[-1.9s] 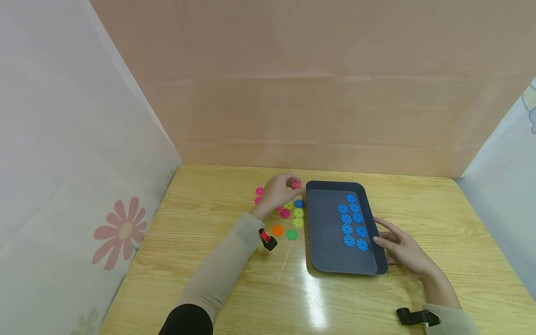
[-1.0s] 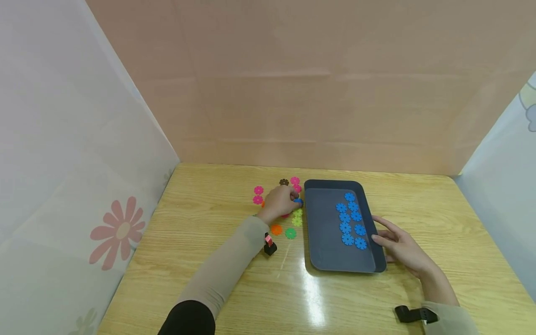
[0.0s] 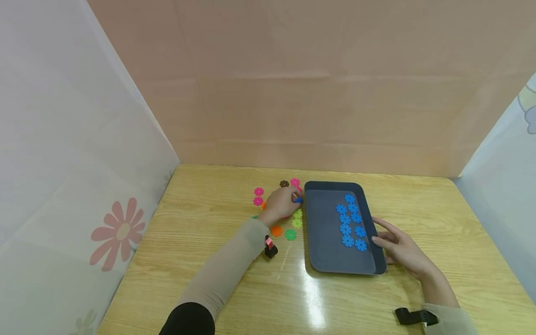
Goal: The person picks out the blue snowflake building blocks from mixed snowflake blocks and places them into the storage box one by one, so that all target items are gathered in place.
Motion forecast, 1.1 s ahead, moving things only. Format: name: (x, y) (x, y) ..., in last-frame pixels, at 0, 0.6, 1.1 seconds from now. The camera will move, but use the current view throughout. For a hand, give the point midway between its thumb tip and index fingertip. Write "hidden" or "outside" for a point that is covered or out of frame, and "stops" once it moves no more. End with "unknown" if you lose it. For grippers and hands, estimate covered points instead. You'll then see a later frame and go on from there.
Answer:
blue snowflake block: (299, 199) (302, 191) (321, 188)
left hand: (306, 203) (310, 193) (329, 190)

